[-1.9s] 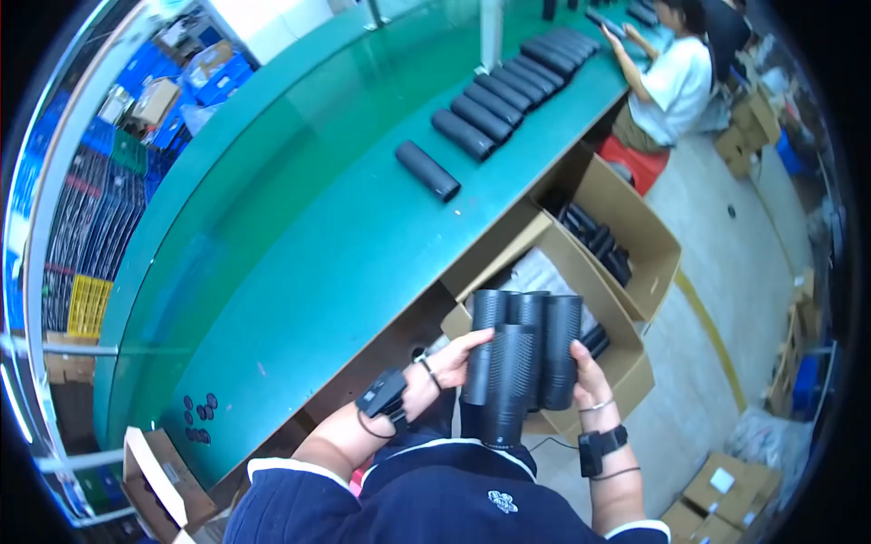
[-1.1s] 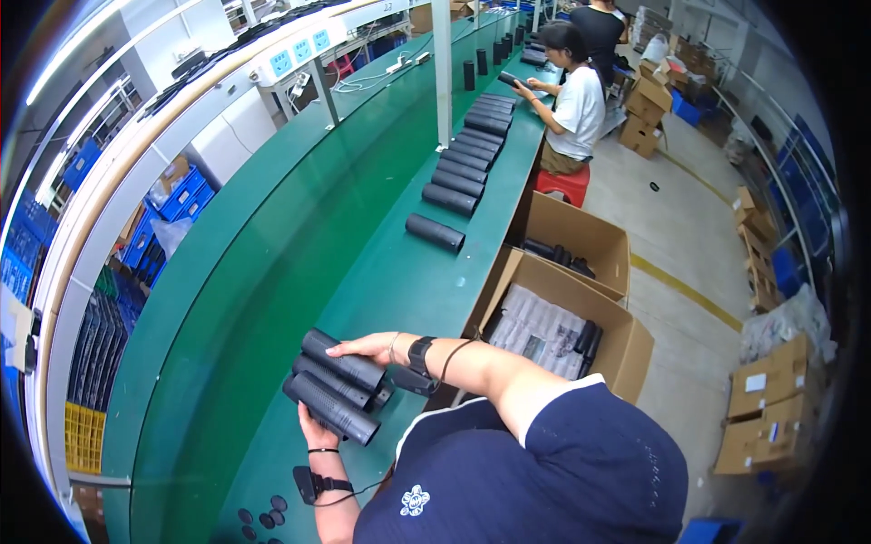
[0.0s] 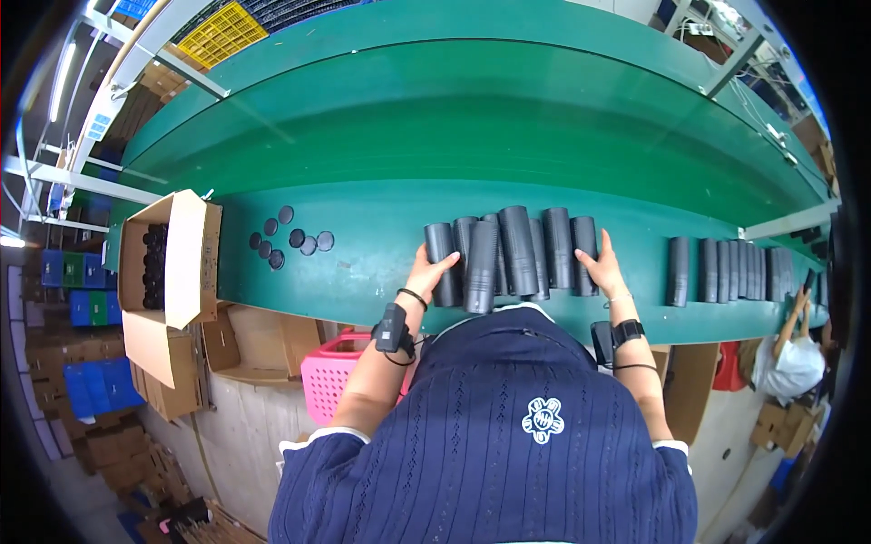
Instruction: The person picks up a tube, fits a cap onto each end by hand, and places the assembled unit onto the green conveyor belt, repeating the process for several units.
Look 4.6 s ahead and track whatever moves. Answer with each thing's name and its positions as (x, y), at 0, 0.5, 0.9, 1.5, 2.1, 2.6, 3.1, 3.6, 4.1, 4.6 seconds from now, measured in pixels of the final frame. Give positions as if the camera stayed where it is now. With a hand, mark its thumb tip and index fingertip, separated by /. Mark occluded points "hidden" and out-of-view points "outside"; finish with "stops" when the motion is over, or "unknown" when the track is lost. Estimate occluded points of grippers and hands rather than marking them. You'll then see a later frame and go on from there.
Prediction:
black ribbed tube: (442, 265) (442, 266) (441, 264) (445, 259) (421, 261) (408, 254) (400, 255) (396, 260) (405, 269) (411, 262)
left hand: (459, 253)/(440, 239) (454, 259)/(424, 237) (449, 282)/(440, 238) (456, 275)/(439, 237) (436, 272)/(428, 235) (427, 267)/(417, 234) (416, 266)/(402, 236) (417, 271)/(401, 240) (410, 280)/(397, 248) (424, 278)/(413, 243)
right hand: (576, 254)/(604, 228) (589, 252)/(614, 232) (594, 238)/(614, 218) (450, 273)/(440, 229) (430, 272)/(426, 232) (414, 263)/(416, 226) (407, 271)/(409, 233) (404, 273)/(398, 237) (389, 275)/(394, 237) (405, 274)/(406, 234)

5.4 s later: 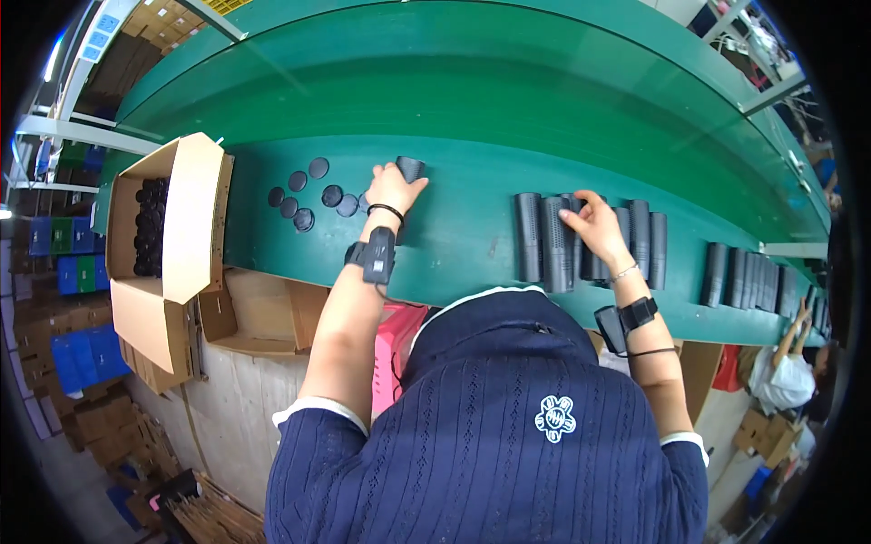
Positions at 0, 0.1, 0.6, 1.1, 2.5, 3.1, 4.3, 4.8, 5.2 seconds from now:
black ribbed tube: (528, 237) (528, 237) (497, 233) (487, 254) (402, 355) (415, 297) (574, 283) (597, 306) (600, 306)
round black cap: (318, 167) (318, 167) (318, 167) (318, 167) (326, 167) (439, 145) (719, 290) (706, 260) (704, 250)
round black cap: hidden hidden (504, 222) (494, 246) hidden (350, 184) stops
left hand: (425, 182)/(394, 172) (425, 185)/(390, 165) (510, 248)/(499, 206) (504, 274)/(492, 237) (411, 348)/(384, 336) (435, 293)/(414, 261) (597, 291)/(596, 253) (620, 312)/(614, 282) (622, 310)/(615, 281)
right hand: (563, 217)/(578, 195) (548, 232)/(577, 192) (529, 246)/(519, 198) (499, 258)/(487, 237) (334, 172)/(319, 159) (480, 128)/(422, 115) (710, 305)/(705, 269) (711, 286)/(698, 260) (710, 276)/(698, 252)

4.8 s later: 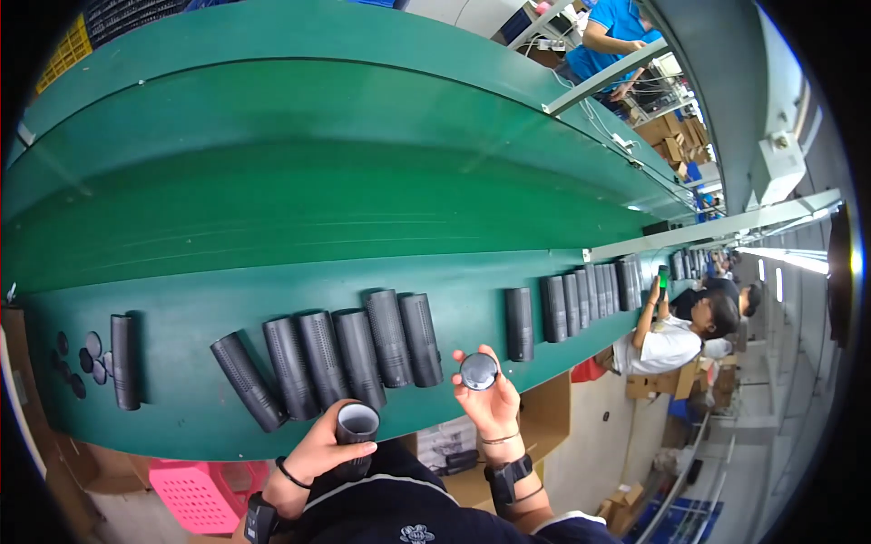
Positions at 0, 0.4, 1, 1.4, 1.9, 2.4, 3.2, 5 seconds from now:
black ribbed tube: (355, 438) (360, 434) (350, 441) (266, 456) (205, 432) (229, 425) (210, 439) (206, 444)
round black cap: (479, 371) (475, 357) (481, 382) (379, 499) (234, 514) (174, 500) (170, 502) (161, 508)
left hand: (377, 448)/(366, 409) (382, 443)/(369, 405) (370, 452)/(357, 405) (281, 458)/(254, 405) (217, 437)/(194, 396) (247, 443)/(218, 398) (243, 447)/(220, 402) (238, 444)/(218, 411)
right hand: (505, 378)/(482, 346) (502, 363)/(481, 333) (504, 362)/(468, 330) (435, 421)/(393, 370) (302, 432)/(262, 402) (236, 460)/(203, 423) (244, 453)/(207, 430) (236, 459)/(201, 436)

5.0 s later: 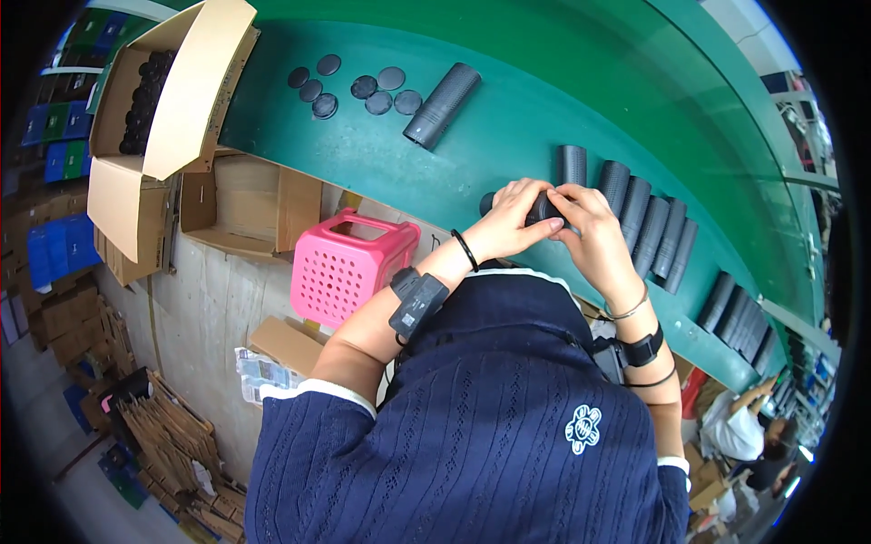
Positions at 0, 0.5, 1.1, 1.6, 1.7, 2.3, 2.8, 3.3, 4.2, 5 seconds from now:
black ribbed tube: (524, 207) (522, 208) (521, 206) (520, 208) (520, 207) (519, 205) (526, 206) (484, 196) (423, 223) (523, 206)
round black cap: (555, 207) (553, 207) (552, 205) (551, 207) (550, 206) (549, 203) (541, 203) (506, 125) (377, 105) (377, 105)
round black cap: (391, 78) (391, 78) (391, 78) (391, 78) (391, 78) (391, 78) (391, 78) (391, 78) (399, 57) (742, 274)
left hand: (556, 225)/(552, 189) (553, 224)/(549, 188) (554, 223)/(549, 187) (552, 223)/(548, 189) (552, 223)/(547, 188) (550, 219)/(545, 184) (538, 215)/(535, 184) (508, 221)/(486, 170) (449, 233)/(423, 194) (539, 232)/(532, 182)
right hand: (559, 233)/(553, 193) (555, 234)/(550, 194) (555, 231)/(550, 193) (555, 232)/(550, 192) (554, 233)/(550, 193) (554, 228)/(546, 190) (538, 220)/(531, 179) (512, 127)/(509, 110) (423, 58)/(398, 49) (751, 302)/(751, 230)

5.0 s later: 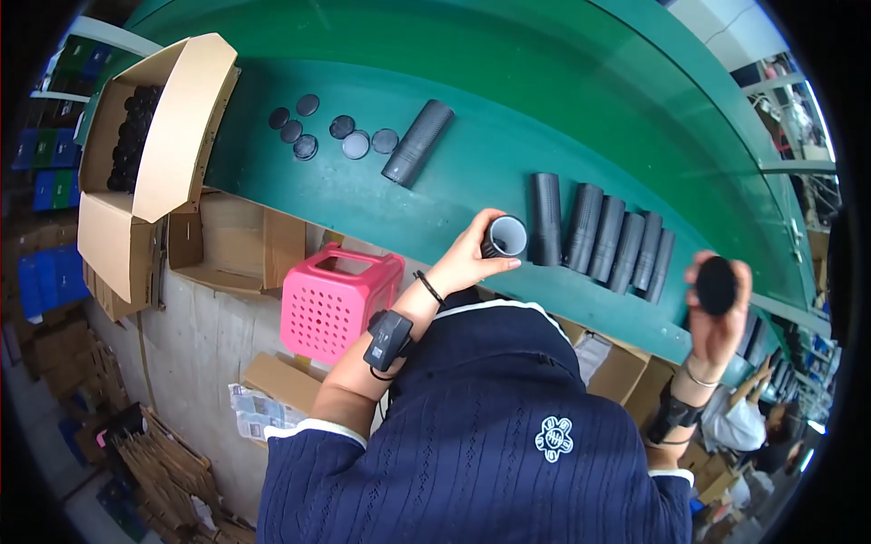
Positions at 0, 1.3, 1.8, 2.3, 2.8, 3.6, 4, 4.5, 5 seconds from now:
black ribbed tube: (501, 238) (512, 255) (512, 257) (514, 255) (512, 261) (508, 244) (662, 250) (699, 304) (705, 308)
black ribbed tube: (546, 219) (546, 219) (546, 219) (546, 219) (546, 219) (546, 219) (546, 219) (520, 215) (557, 255)
round black cap: (716, 286) (550, 291) (538, 258) (546, 256) (535, 264) (635, 227) (670, 213) hidden hidden
left hand: (517, 262)/(508, 215) (525, 285)/(535, 237) (541, 284)/(535, 235) (548, 275)/(540, 236) (536, 280)/(533, 243) (519, 257)/(509, 199) (541, 192)/(541, 184) (538, 202)/(501, 179) (557, 278)/(563, 226)
right hand: (727, 311)/(724, 242) (559, 309)/(535, 260) (550, 281)/(544, 240) (551, 283)/(548, 245) (542, 278)/(538, 244) (516, 235)/(504, 224) (644, 286)/(663, 259) (685, 316)/(707, 311) (604, 258)/(591, 243)

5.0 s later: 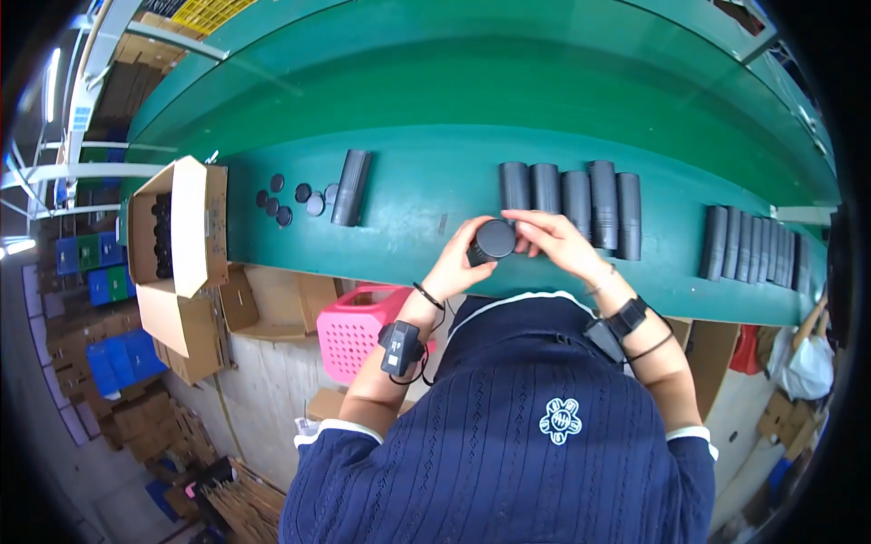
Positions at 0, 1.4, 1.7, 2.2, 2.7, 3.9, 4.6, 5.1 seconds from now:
black ribbed tube: (491, 242) (692, 232) (697, 241) stops
black ribbed tube: (516, 204) (509, 214) (518, 237) (495, 220) (570, 226) (800, 262) stops
black ribbed tube: (547, 205) (547, 205) (547, 205) (547, 205) (547, 205) (542, 218) (544, 215) (550, 234)
left hand: (493, 264)/(484, 213) (521, 205)/(505, 172) (515, 257)/(523, 215) (503, 228)/(500, 201) (501, 175)/(531, 177) (562, 237)/(539, 191) (564, 232)/(546, 196) (559, 249)/(544, 209)
right hand: (524, 231)/(510, 220) (683, 250)/(708, 236) (561, 229)/(546, 215) (516, 222)/(515, 213) (563, 269)/(569, 215) (784, 243)/(785, 241) (566, 201)/(553, 196) (560, 255)/(554, 206)

